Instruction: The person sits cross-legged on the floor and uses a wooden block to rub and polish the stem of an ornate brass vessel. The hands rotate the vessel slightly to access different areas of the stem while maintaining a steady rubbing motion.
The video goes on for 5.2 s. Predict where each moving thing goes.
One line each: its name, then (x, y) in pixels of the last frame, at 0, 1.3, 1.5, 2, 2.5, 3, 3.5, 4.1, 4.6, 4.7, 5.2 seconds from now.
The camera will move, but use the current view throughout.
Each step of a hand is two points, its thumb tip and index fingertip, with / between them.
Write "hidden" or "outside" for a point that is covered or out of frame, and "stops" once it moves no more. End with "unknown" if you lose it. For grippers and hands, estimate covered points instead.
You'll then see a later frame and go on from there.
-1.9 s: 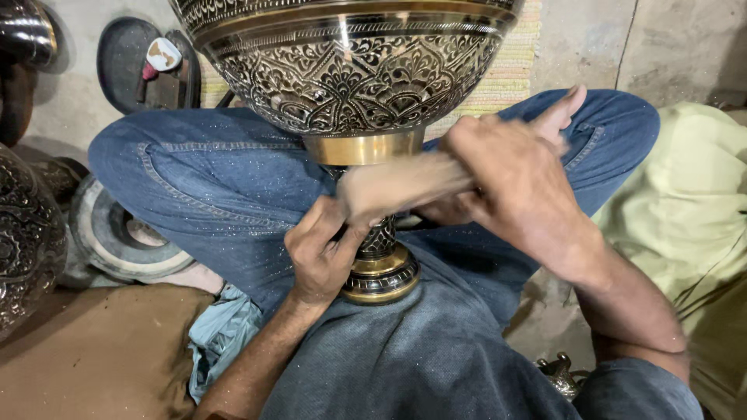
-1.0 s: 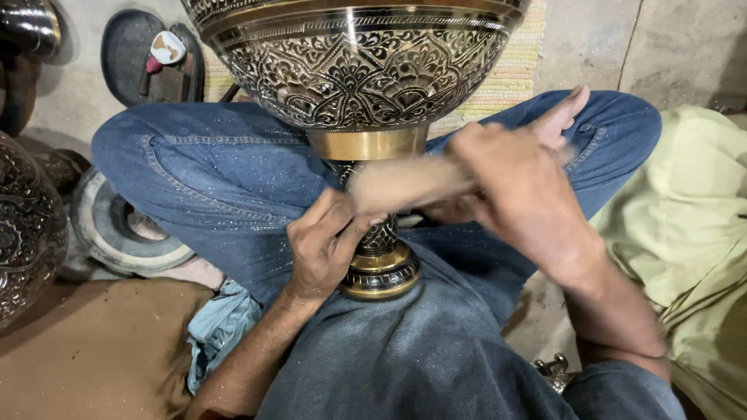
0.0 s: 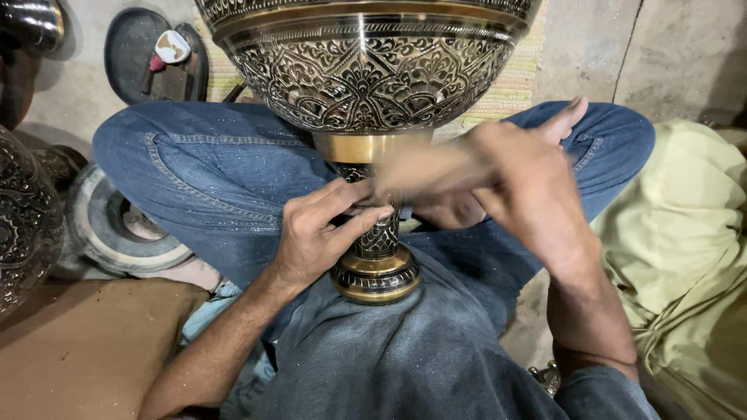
long wooden block: (467, 163) (458, 170) (476, 140) (462, 169) (460, 169) (468, 159) (470, 150) (460, 169) (476, 155) (479, 158) (470, 170)
small metal chisel: (373, 198) (379, 189) (380, 187) (368, 190) (357, 192) (380, 193) (382, 196) (360, 194) (377, 197) (381, 198) (383, 195)
left hand: (384, 214)/(377, 184) (380, 210)/(372, 184) (382, 210)/(373, 183) (375, 209)/(379, 182) (375, 209)/(374, 181) (373, 209)/(377, 182) (373, 208)/(375, 184) (364, 201)/(365, 174) (374, 212)/(374, 179) stops
right hand: (468, 182)/(476, 142) (470, 182)/(472, 147) (461, 183)/(468, 150) (470, 181)/(469, 144) (459, 180)/(462, 149) (464, 179)/(463, 150) (455, 181)/(465, 152) (465, 185)/(470, 146) (474, 159)/(476, 128) (469, 161)/(479, 138) (467, 173)/(472, 146)

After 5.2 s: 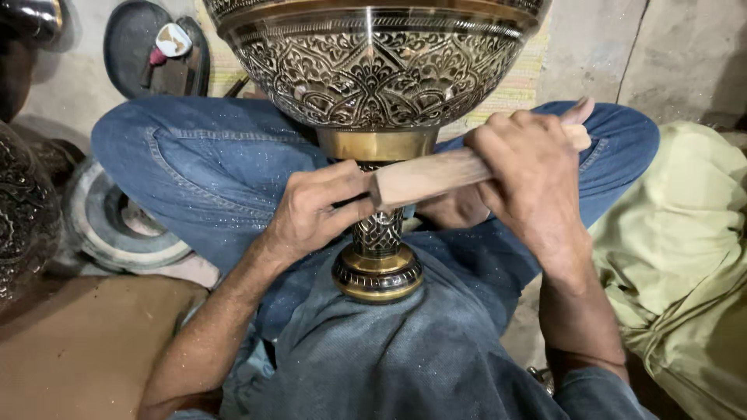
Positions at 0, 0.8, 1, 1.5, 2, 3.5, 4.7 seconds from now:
ornate engraved brass vessel: (376, 96) (378, 87) (379, 87) (378, 88) (378, 90) (373, 86) (380, 74)
long wooden block: (476, 165) (515, 140) (489, 155) (519, 149) (522, 130) (545, 70) (484, 134)
small metal chisel: (388, 188) (393, 184) (396, 184) (395, 186) (395, 187) (295, 162) (344, 185)
left hand: (380, 203)/(383, 169) (383, 199)/(394, 164) (382, 197)/(393, 166) (382, 200)/(395, 165) (384, 202)/(396, 167) (309, 161)/(291, 129) (367, 191)/(349, 170)
right hand: (473, 168)/(480, 140) (474, 169)/(478, 135) (474, 152)/(483, 133) (475, 171)/(472, 142) (454, 167)/(471, 138) (532, 46)/(553, 9) (477, 149)/(470, 95)

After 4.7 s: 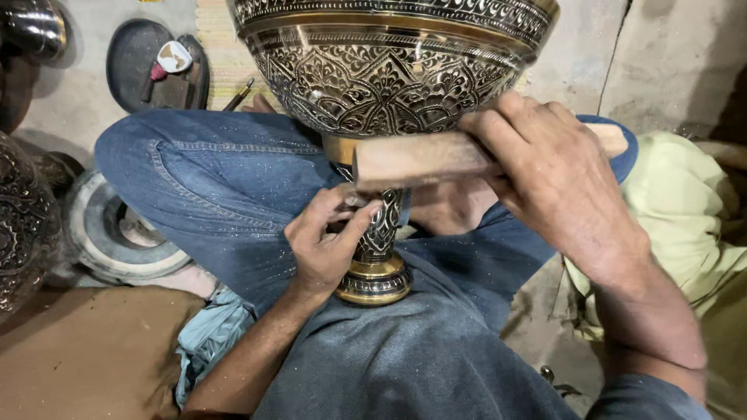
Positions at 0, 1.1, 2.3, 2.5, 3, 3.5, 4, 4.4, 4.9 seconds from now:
long wooden block: (484, 153) (458, 140) (509, 142) (508, 145) (495, 149) (463, 149) (452, 145) (456, 154) (456, 150)
small metal chisel: (351, 202) (350, 204) (345, 215) (346, 215) (348, 212) (350, 209) (363, 195) (361, 201) (369, 198)
right hand: (478, 167)/(470, 117) (465, 154)/(473, 127) (480, 143)/(481, 133) (478, 150)/(483, 134) (469, 161)/(473, 137) (473, 164)/(479, 138) (478, 160)/(474, 137) (472, 167)/(480, 147) (482, 157)/(481, 142)

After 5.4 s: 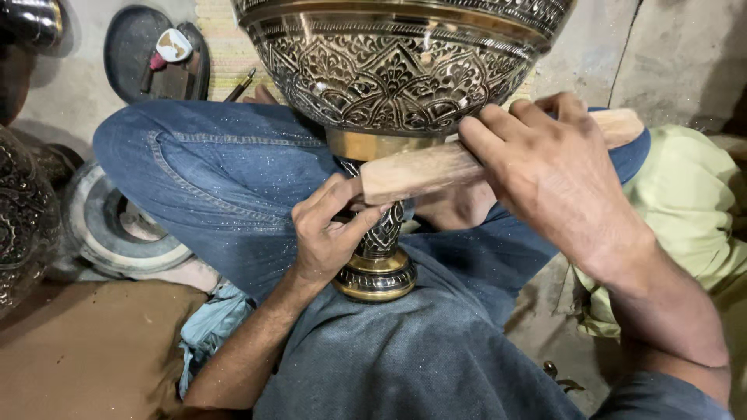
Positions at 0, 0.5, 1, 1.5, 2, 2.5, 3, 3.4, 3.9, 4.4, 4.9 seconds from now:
long wooden block: (496, 156) (493, 159) (478, 157) (476, 146) (473, 152) (467, 168) (478, 154) (466, 157) (442, 161) (455, 154) (488, 169)
small metal chisel: (356, 205) (359, 204) (362, 203) (383, 191) (386, 191) (350, 194) (348, 204) (346, 206) (360, 196) (359, 195) hidden
left hand: (381, 205)/(369, 178) (381, 209)/(369, 183) (386, 209)/(376, 182) (386, 211)/(380, 181) (389, 212)/(381, 181) (367, 204)/(365, 177) (367, 210)/(356, 186) (367, 210)/(358, 183) stops
right hand: (487, 169)/(487, 133) (483, 159)/(483, 137) (482, 175)/(488, 142) (480, 185)/(486, 145) (487, 188)/(490, 153) (481, 189)/(482, 151) (465, 156)/(464, 134) (478, 161)/(485, 143) (480, 184)/(468, 156) (476, 161)/(478, 149) (478, 166)/(476, 152)

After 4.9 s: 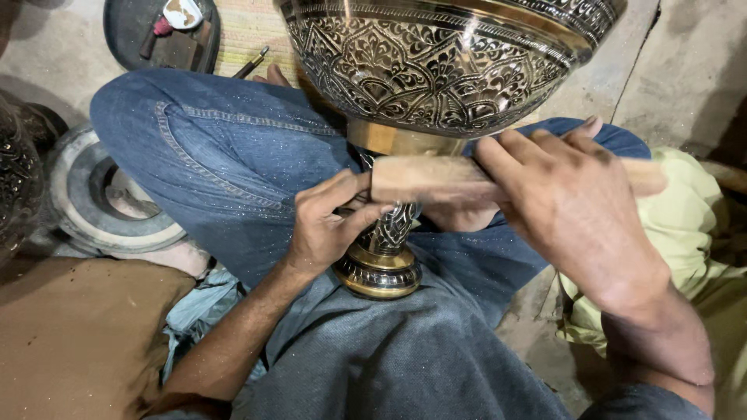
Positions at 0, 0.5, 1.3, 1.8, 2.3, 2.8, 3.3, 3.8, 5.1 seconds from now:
long wooden block: (514, 178) (498, 178) (479, 159) (485, 145) (475, 166) (477, 163) (492, 146) (568, 148) (478, 175)
right hand: (502, 175)/(505, 161) (503, 194)/(510, 158) (509, 185)/(507, 171) (509, 190)/(513, 166) (506, 192)/(511, 164) (501, 195)/(521, 165) (507, 190)/(520, 167) (508, 164)/(518, 146) (492, 207)/(505, 170)

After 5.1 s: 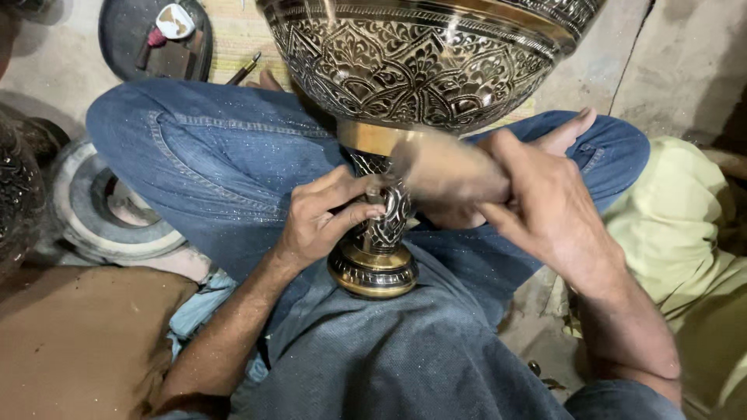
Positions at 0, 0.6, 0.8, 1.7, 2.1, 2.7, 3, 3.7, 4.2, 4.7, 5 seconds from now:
ornate engraved brass vessel: (409, 93) (390, 93) (394, 93) (394, 96) (407, 96) (399, 96) (400, 98) (399, 96) stops
long wooden block: (465, 171) (619, 33) (620, 41) (532, 164) (529, 160) (526, 163) (510, 157) (512, 166) (520, 169) (509, 167) (492, 165)
small metal chisel: (373, 195) hidden hidden (398, 193) (400, 185) (393, 192) (398, 190) (387, 198) hidden hidden hidden
left hand: (369, 208)/(372, 180) outside outside (408, 193)/(402, 172) (413, 193)/(406, 168) (399, 195)/(395, 179) (403, 197)/(399, 173) (407, 195)/(395, 174) (404, 194)/(395, 171) (405, 194)/(397, 168) (404, 194)/(397, 162)
right hand: (481, 203)/(491, 166) (571, 20)/(584, 9) (590, 14)/(583, 18) (524, 172)/(551, 138) (519, 179)/(532, 122) (527, 160)/(542, 123) (527, 177)/(536, 142) (507, 187)/(527, 150) (510, 177)/(518, 147) (489, 184)/(509, 142) (496, 175)/(505, 138)

